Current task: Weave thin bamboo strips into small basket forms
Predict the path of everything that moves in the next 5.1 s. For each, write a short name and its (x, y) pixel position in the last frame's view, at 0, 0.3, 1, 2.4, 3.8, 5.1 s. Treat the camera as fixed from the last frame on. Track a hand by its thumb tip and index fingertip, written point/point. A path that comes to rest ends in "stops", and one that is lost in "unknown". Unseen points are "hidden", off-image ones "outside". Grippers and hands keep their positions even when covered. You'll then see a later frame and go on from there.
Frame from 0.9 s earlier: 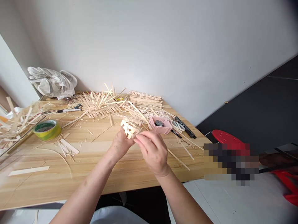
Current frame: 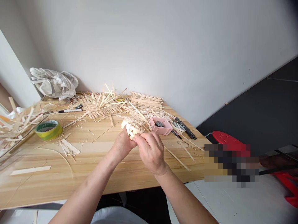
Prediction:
small woven bamboo basket: (132, 131) (128, 127) (131, 130) (131, 129) (139, 136) (132, 129)
left hand: (140, 140)/(137, 125) (140, 136)/(135, 130) (142, 138)/(137, 130) (132, 136)/(131, 122) (133, 141)/(135, 130) (125, 133)/(127, 120)
right hand: (139, 137)/(132, 138) (151, 132)/(148, 128) (144, 135)/(145, 142) (134, 134)/(129, 134) (141, 120)/(143, 127) (133, 142)/(138, 114)

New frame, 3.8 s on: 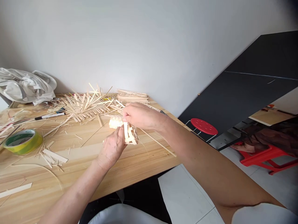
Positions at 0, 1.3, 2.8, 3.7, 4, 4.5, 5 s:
small woven bamboo basket: (129, 134) (121, 128) (111, 122) (104, 125) (107, 125) (112, 129) (113, 128)
left hand: (124, 140)/(125, 129) (115, 133)/(115, 119) unknown
right hand: (128, 118)/(131, 124) (123, 141)/(125, 113) (114, 130)/(111, 139) (111, 142)/(109, 145) (124, 133)/(117, 130) (118, 138)/(121, 145) (122, 137)/(124, 143)

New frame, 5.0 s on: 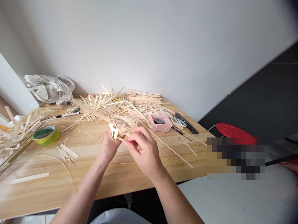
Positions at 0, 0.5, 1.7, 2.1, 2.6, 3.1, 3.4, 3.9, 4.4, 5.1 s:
small woven bamboo basket: (119, 129) (119, 128) (122, 132) (121, 131) (122, 131) (124, 132) (124, 132) (125, 133) (127, 132) (120, 130)
left hand: (125, 136)/(122, 131) (122, 135)/(120, 130) (126, 138)/(124, 135) (126, 136)/(124, 132) (126, 138)/(124, 133) (128, 138)/(125, 135) (124, 137)/(120, 129) (121, 139)/(121, 134) (125, 139)/(122, 134) (125, 142)/(122, 139)
right hand: (127, 140)/(128, 146) (130, 138)/(133, 145) (129, 139)/(121, 138) (130, 140)/(125, 137) (130, 139)/(121, 136) (133, 140)/(124, 138) (129, 133)/(126, 132) (129, 133)/(131, 141) (130, 131)/(131, 136) (142, 128)/(141, 127)

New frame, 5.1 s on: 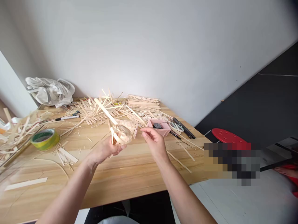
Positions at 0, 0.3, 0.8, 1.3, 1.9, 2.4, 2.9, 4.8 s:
small woven bamboo basket: (121, 134) (102, 150) (97, 153) (111, 150) (113, 137) (115, 140) (118, 141) (128, 141)
left hand: (126, 147)/(122, 143) (107, 169)/(108, 163) (88, 171)/(101, 169) (108, 164)/(113, 165) (117, 145)/(118, 149) (119, 146)/(120, 151) (126, 145)/(123, 150) (125, 147)/(123, 142)
right hand: (142, 133)/(141, 132) (132, 132)/(129, 131) (118, 132)/(116, 133) (122, 140)/(123, 140) (127, 132)/(125, 128) (125, 138)/(125, 140) (129, 139)/(127, 141) (129, 137)/(130, 143)

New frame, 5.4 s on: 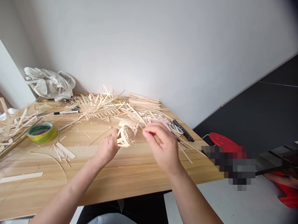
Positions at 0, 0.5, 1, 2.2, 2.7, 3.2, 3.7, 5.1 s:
small woven bamboo basket: (125, 137) (131, 157) (128, 152) (136, 161) (130, 147) (125, 141) (125, 136) (129, 139)
left hand: (121, 141)/(120, 134) (135, 168)/(135, 161) (134, 166)/(125, 164) (134, 170)/(137, 165) (133, 160)/(127, 157) (130, 154)/(122, 158) (132, 144)/(125, 149) (131, 150)/(129, 138)
right hand: (149, 133)/(145, 136) (118, 130)/(118, 131) (120, 132)/(125, 133) (122, 133)/(117, 136) (122, 129)/(125, 131) (119, 125)/(121, 134) (140, 138)/(135, 140) (129, 134)/(130, 137)

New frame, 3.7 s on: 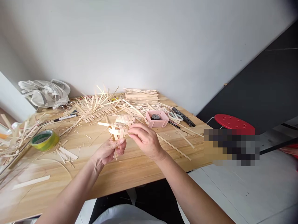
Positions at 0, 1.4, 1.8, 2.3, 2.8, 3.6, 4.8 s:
small woven bamboo basket: (118, 133) (125, 135) (127, 139) (129, 138) (120, 130) (119, 130) (109, 122)
left hand: (125, 139)/(120, 145) (129, 144)/(125, 133) (129, 146)/(127, 138) (129, 144)/(125, 135) (126, 137)/(121, 138) (128, 135)/(124, 138) (118, 125)/(112, 128)
right hand: (132, 132)/(127, 135) (123, 130)/(124, 132) (124, 131)/(125, 136) (126, 129)/(125, 133) (135, 129)/(133, 132) (134, 133)/(131, 138) (124, 121)/(124, 124)

